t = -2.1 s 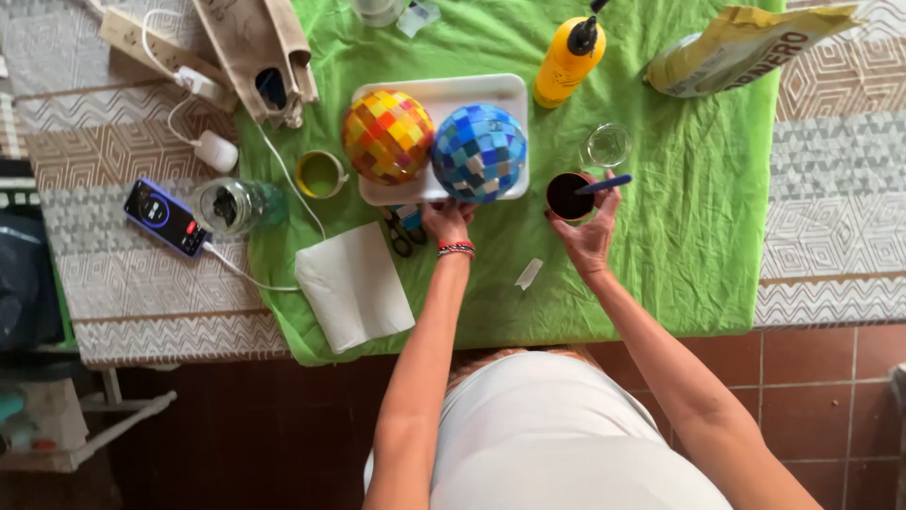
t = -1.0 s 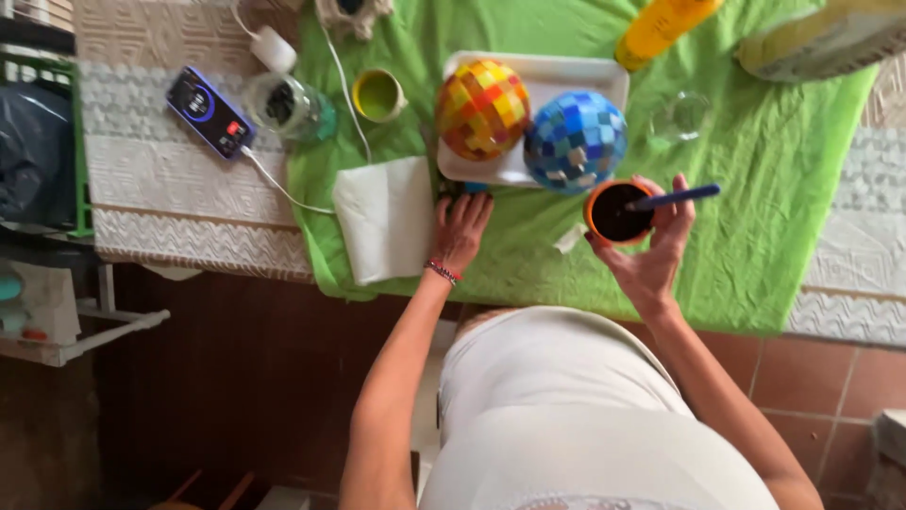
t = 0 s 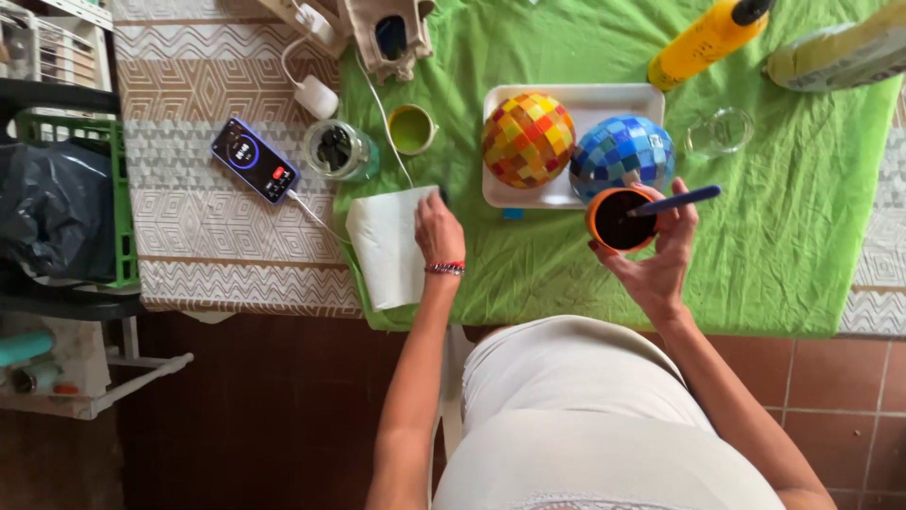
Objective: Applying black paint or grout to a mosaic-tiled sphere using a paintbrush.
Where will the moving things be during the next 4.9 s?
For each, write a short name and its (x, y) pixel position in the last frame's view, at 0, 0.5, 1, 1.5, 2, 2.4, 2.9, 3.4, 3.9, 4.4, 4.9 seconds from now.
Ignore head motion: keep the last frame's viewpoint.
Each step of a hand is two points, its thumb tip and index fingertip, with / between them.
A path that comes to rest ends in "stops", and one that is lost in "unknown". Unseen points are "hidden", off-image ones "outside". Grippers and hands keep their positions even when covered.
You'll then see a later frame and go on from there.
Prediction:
orange cup of black grout: (623, 221) (636, 207) (619, 205) (608, 208) (609, 211) (609, 209) (615, 208) (621, 211) (624, 210) (623, 205) (632, 214)
blue-handled spoon: (674, 201) (693, 187) (679, 178) (669, 211) (675, 207) (657, 229) (669, 237) (664, 229) (660, 230) (681, 231) (671, 229)
black-handled scissors: (442, 191) (403, 49) (409, 87) stops
left hand: (441, 211)/(437, 191) (405, 80)/(395, 59) (635, 242)/(598, 163) (635, 245)/(594, 170) (631, 242)/(593, 174) (631, 233)/(593, 171) (639, 238)/(599, 172) (638, 239)/(605, 173) (643, 232)/(608, 173) (649, 236)/(605, 170) (652, 243)/(615, 173)
right hand: (589, 246)/(680, 182) (605, 232)/(698, 165) (578, 239)/(698, 154) (660, 208)/(643, 203) (671, 207)/(659, 203) (681, 222)/(665, 222) (678, 257)/(678, 249) (677, 244)/(662, 237) (692, 224)/(673, 224) (731, 241)/(711, 234) (687, 251)/(667, 243)

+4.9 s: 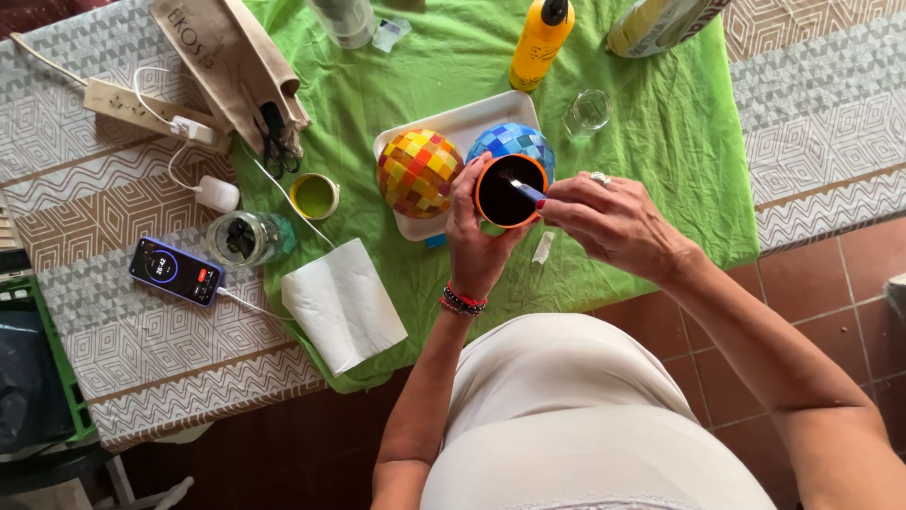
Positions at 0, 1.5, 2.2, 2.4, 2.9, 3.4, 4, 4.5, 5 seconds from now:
orange cup of black grout: (511, 191) (486, 155) (497, 164) (483, 168) (463, 182) stops
blue-handled spoon: (535, 195) (534, 159) (555, 154) (563, 150) (557, 158) (557, 157) (552, 161) stops
left hand: (540, 211)/(482, 159) (520, 179)/(459, 128) (531, 182)/(475, 141) (519, 184)/(460, 146) (501, 194)/(439, 165) stops
right hand: (556, 210)/(536, 209) (551, 149)/(539, 137) (608, 139)/(582, 148) (617, 135)/(592, 142) (597, 146)/(579, 151) (591, 152)/(577, 153) (574, 167)/(569, 163) stops

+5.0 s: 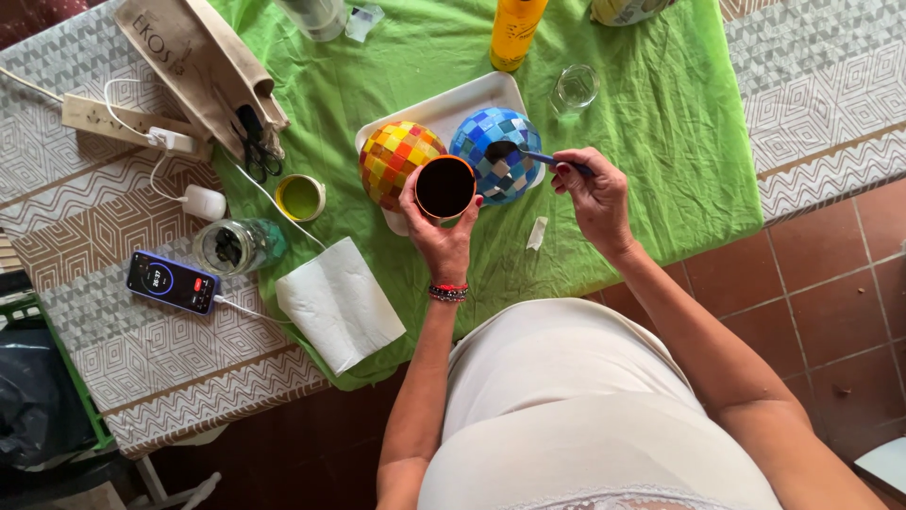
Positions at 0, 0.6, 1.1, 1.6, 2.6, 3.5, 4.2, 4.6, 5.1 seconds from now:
blue-handled spoon: (539, 159) (541, 155) (546, 152) (542, 163) (544, 158) (528, 167) (524, 176) stops
right hand: (561, 165)/(554, 159) (560, 163)/(554, 157) (564, 162)/(560, 155) (566, 168)/(560, 162) (570, 160)/(563, 157) (548, 172)/(540, 167) (540, 184)/(532, 176) (542, 187)/(535, 177) (543, 187)/(536, 183)

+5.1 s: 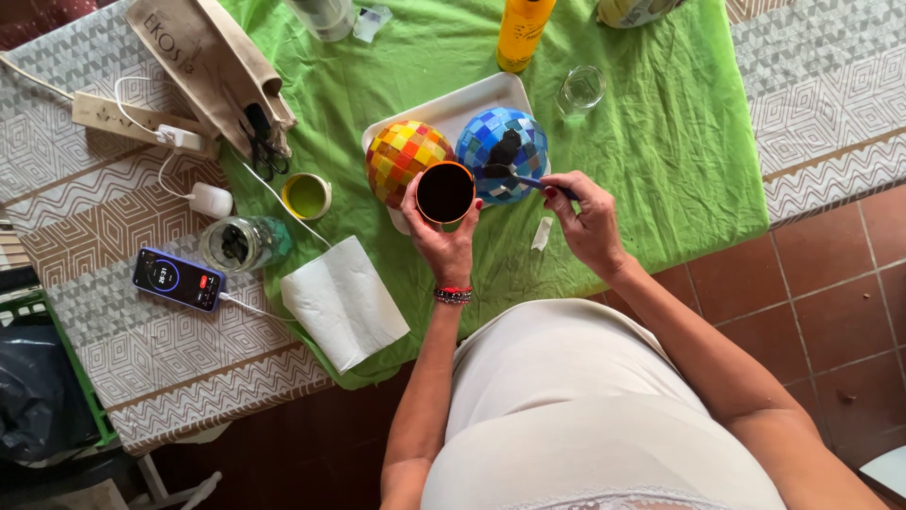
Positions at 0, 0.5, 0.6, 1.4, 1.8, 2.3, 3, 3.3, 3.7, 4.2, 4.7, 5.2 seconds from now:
blue-handled spoon: (529, 181) (527, 160) (534, 161) (554, 161) (557, 175) (550, 172) (546, 182) (546, 180) (545, 177) (542, 178) (558, 171) (562, 170)
right hand: (546, 187)/(540, 183) (546, 161)/(538, 156) (554, 166)/(545, 160) (581, 159)/(572, 157) (582, 172)/(574, 170) (576, 170)/(567, 167) (564, 190)/(562, 182) (564, 187)/(563, 180) (563, 184)/(560, 180) (557, 182)/(556, 177) (576, 176)/(575, 171) (580, 175)/(579, 170)

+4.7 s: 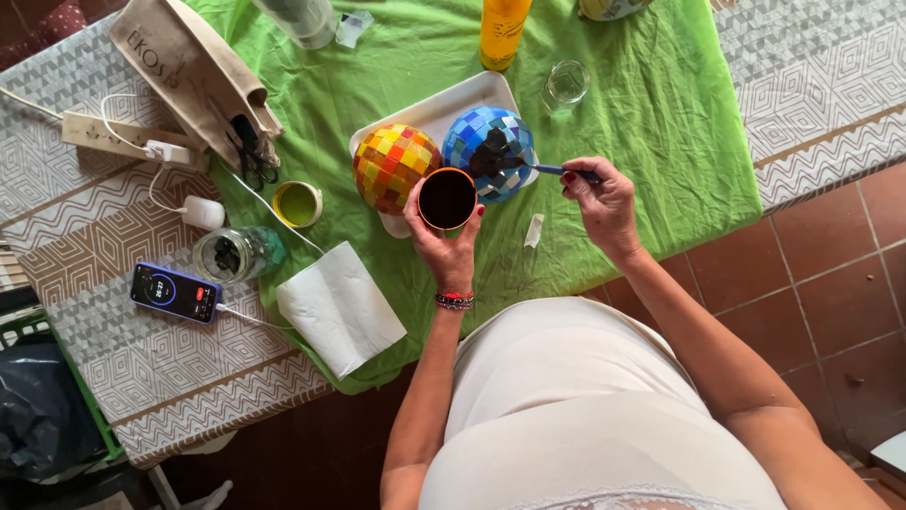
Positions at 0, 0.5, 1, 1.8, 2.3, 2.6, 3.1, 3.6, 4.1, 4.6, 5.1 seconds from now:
blue-handled spoon: (549, 169) (553, 167) (539, 145) (541, 169) (543, 172) (543, 171) (547, 178) (551, 183) (558, 176) (545, 164) (536, 168)
right hand: (567, 173)/(566, 168) (571, 171)/(570, 166) (561, 152)/(554, 144) (563, 174)/(555, 167) (566, 175)/(556, 167) (568, 175)/(560, 166) (568, 184)/(561, 176) (571, 185)/(563, 180) (582, 177)/(573, 172) (571, 167)/(562, 158) (562, 168)/(555, 160)

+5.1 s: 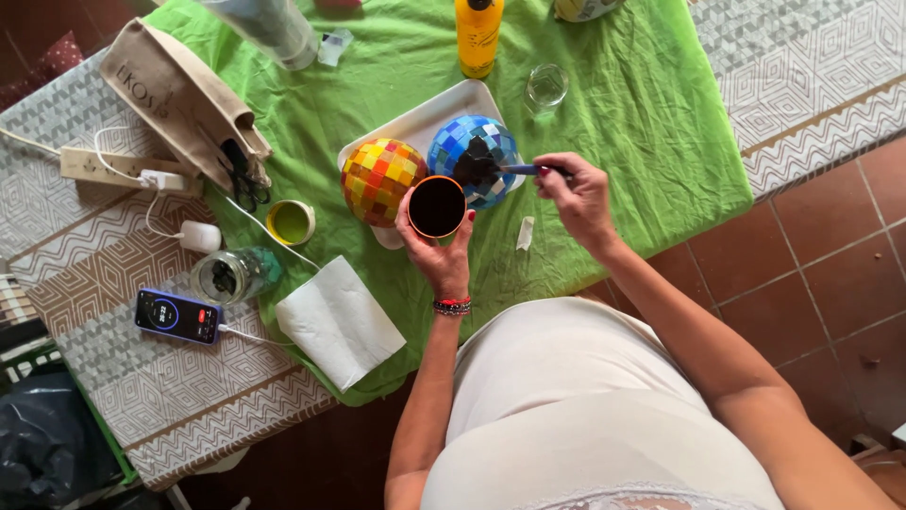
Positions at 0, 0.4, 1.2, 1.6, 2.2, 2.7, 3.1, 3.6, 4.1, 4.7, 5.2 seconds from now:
orange cup of black grout: (436, 208) (437, 209) (437, 200) (432, 205) (432, 205) (433, 203) (440, 195) (445, 189) (447, 187) (436, 211) (437, 216)
blue-handled spoon: (520, 169) (542, 155) (517, 151) (521, 141) (506, 164) (504, 163) (478, 188) (485, 187) (494, 177) (508, 155) (504, 147)
left hand: (478, 213)/(409, 197) (479, 213)/(412, 196) (477, 206)/(408, 190) (472, 208)/(403, 193) (472, 210)/(403, 195) (472, 207)/(403, 191) (477, 202)/(409, 183) (476, 195)/(413, 174) (479, 193)/(414, 173) (470, 215)/(404, 201) (474, 220)/(409, 206)
right hand: (545, 167)/(538, 160) (568, 156)/(560, 148) (544, 150)/(533, 144) (546, 143)/(538, 135) (531, 175)/(515, 166) (533, 172)/(512, 163) (512, 191)/(492, 190) (503, 190)/(490, 182) (530, 167)/(514, 165) (536, 149)/(526, 145) (533, 142)/(523, 139)

